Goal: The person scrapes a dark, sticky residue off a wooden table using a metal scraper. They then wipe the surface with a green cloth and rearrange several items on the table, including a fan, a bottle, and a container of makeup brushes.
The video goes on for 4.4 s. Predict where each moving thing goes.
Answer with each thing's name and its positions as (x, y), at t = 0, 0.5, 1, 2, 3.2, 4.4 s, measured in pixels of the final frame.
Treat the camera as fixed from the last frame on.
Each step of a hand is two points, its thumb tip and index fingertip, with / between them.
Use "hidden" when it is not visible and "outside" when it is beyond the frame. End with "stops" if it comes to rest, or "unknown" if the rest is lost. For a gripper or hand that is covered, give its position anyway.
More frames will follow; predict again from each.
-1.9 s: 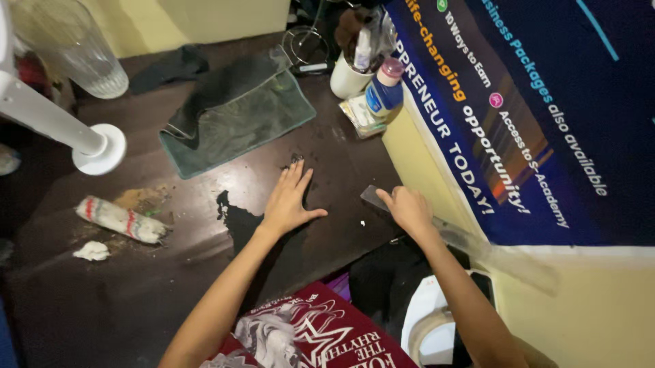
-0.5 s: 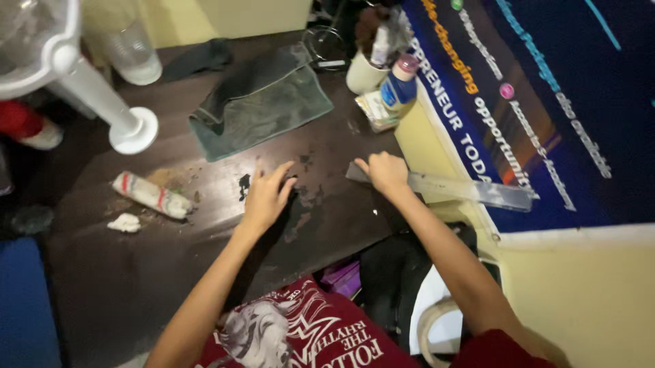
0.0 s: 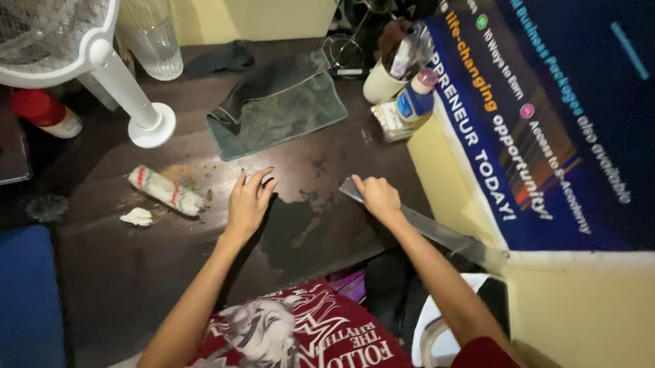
long clear ruler scraper: (424, 224) (437, 213) (464, 219) (415, 244) (414, 233) (410, 249)
left hand: (271, 183)/(267, 171) (255, 182)/(249, 170) (254, 182)/(252, 174) stops
right hand: (355, 182)/(369, 192) (357, 178)/(353, 173) (369, 191)/(387, 199) (336, 215)/(353, 227) (343, 216)/(346, 216) (347, 233)/(374, 245)

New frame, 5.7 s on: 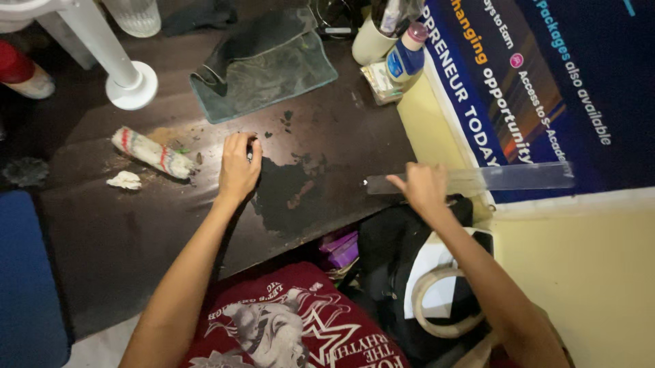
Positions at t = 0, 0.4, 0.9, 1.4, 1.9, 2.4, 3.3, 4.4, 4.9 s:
long clear ruler scraper: (469, 180) (471, 190) (352, 291) (334, 279) (330, 274) (351, 279) (362, 241) (412, 196) (409, 187)
left hand: (257, 142)/(254, 137) (257, 146)/(254, 139) (259, 173)/(254, 153) (251, 217)/(253, 200) (245, 213)/(242, 192) (242, 215)/(241, 197) (244, 217)/(240, 200) stops
right hand: (390, 177)/(415, 178) (388, 187)/(414, 187) (334, 266)/(343, 281) (324, 261)/(326, 274) (322, 259)/(324, 272) (345, 247)/(343, 260) (331, 206)/(333, 221) (334, 179)/(350, 187) (326, 177)/(341, 186)

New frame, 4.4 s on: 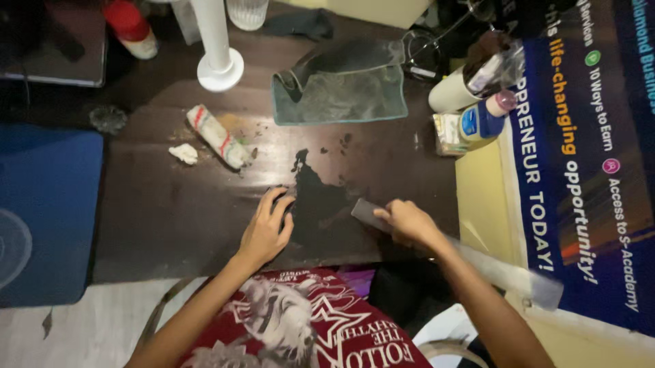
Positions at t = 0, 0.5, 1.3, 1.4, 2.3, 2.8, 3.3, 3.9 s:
long clear ruler scraper: (455, 252) (456, 243) (451, 277) (435, 256) (476, 212) (470, 216) (459, 225) (413, 85)
left hand: (288, 220)/(289, 202) (287, 219)/(288, 200) (354, 231)/(359, 214) (352, 227)/(350, 216) (298, 197)/(304, 170) (292, 201)/(296, 177) (310, 205)/(316, 188) (274, 184)/(276, 162)
right hand: (381, 210)/(393, 223) (375, 206)/(386, 219) (358, 227)/(371, 217) (368, 247)/(383, 240) (479, 190)/(455, 211) (462, 191)/(439, 216) (467, 204)/(442, 223) (390, 70)/(397, 88)

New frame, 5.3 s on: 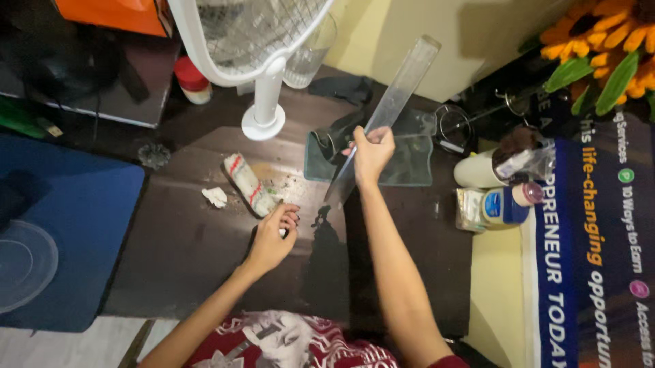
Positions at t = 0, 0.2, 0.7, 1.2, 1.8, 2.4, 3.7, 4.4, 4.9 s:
long clear ruler scraper: (381, 123) (376, 125) (392, 155) (387, 140) (377, 149) (397, 130) (379, 132) (347, 139) (442, 135)
right hand: (358, 126)/(370, 134) (354, 133)/(367, 139) (370, 148)/(380, 157) (366, 137)/(377, 147) (364, 148)/(375, 157) (368, 137)/(378, 148) (358, 139)/(367, 150) (339, 142)/(348, 154) (407, 144)/(413, 159)

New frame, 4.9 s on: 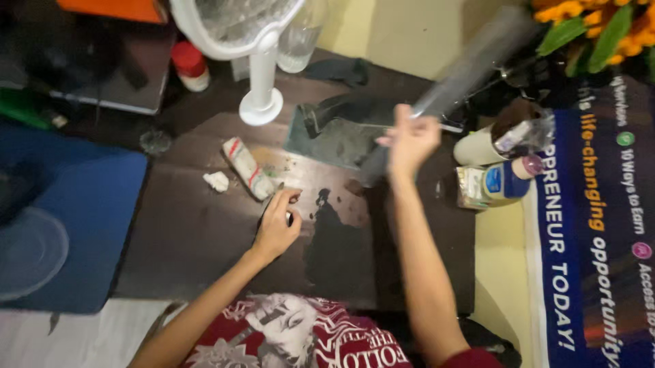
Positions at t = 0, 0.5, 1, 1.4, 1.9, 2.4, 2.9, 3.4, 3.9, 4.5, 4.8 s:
long clear ruler scraper: (440, 98) (450, 259) (441, 291) (464, 289) (449, 266) (454, 261) stops
dark gray-green cloth: (350, 133) (350, 133) (375, 130) (398, 59) (381, 72) stops
rolled white rag with red stripes: (248, 169) (248, 169) (248, 169) (248, 169) (248, 169) (248, 153) (287, 155) (452, 181) (436, 184) (458, 185) (358, 169)
left hand: (294, 209)/(298, 191) (348, 191)/(365, 169) (342, 105)/(337, 91) (382, 19)/(381, 3) (269, 127)/(284, 100) (208, 185)/(191, 158) (276, 133)/(271, 109) (251, 202)/(251, 186) (261, 209)/(261, 191) (259, 210)/(259, 194) (294, 202)/(293, 183)
right hand: (404, 108)/(411, 124) (461, 255)/(463, 251) (454, 286)/(475, 282) (472, 288)/(492, 280) (438, 254)/(457, 243) (247, 159)/(256, 150) (288, 164)/(296, 150) (445, 185)/(453, 178) (427, 188)/(440, 184) (449, 193)/(459, 185) (383, 176)/(395, 171)

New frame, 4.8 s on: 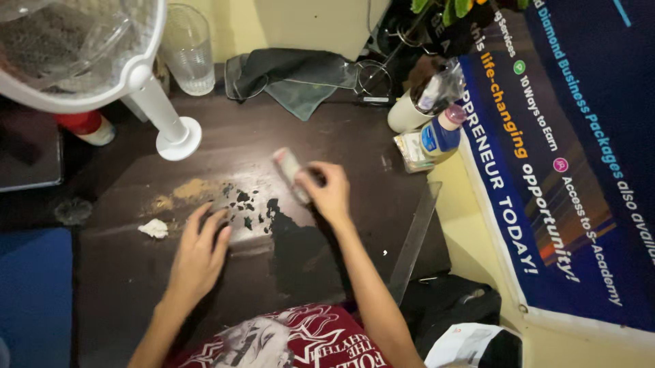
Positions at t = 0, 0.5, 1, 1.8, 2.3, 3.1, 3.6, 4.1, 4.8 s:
rolled white rag with red stripes: (294, 176) (259, 182) (281, 167) stops
small pink jar: (452, 116) (452, 116) (452, 116) (364, 152) (310, 140) (255, 114) (267, 110) stops
blue Vaseline jar: (440, 137) (440, 137) (444, 120) (446, 119) (388, 126) (324, 137) stops
lime green cloth: hidden hidden hidden hidden hidden hidden outside (149, 230) (468, 152)
left hand: (227, 233)/(222, 214) (282, 206)/(280, 188) (412, 133)/(395, 129) (380, 147)/(377, 149) (331, 139)/(314, 120) (268, 142)/(241, 108) outside outside (370, 177)/(358, 122)
right hand: (315, 177)/(326, 168) (396, 151)/(439, 152) (439, 115)/(475, 112) (418, 145)/(448, 143) (378, 138)/(401, 137) (371, 167)/(385, 159) (325, 155)/(329, 150) (251, 183)/(249, 177) (533, 146)/(507, 111)

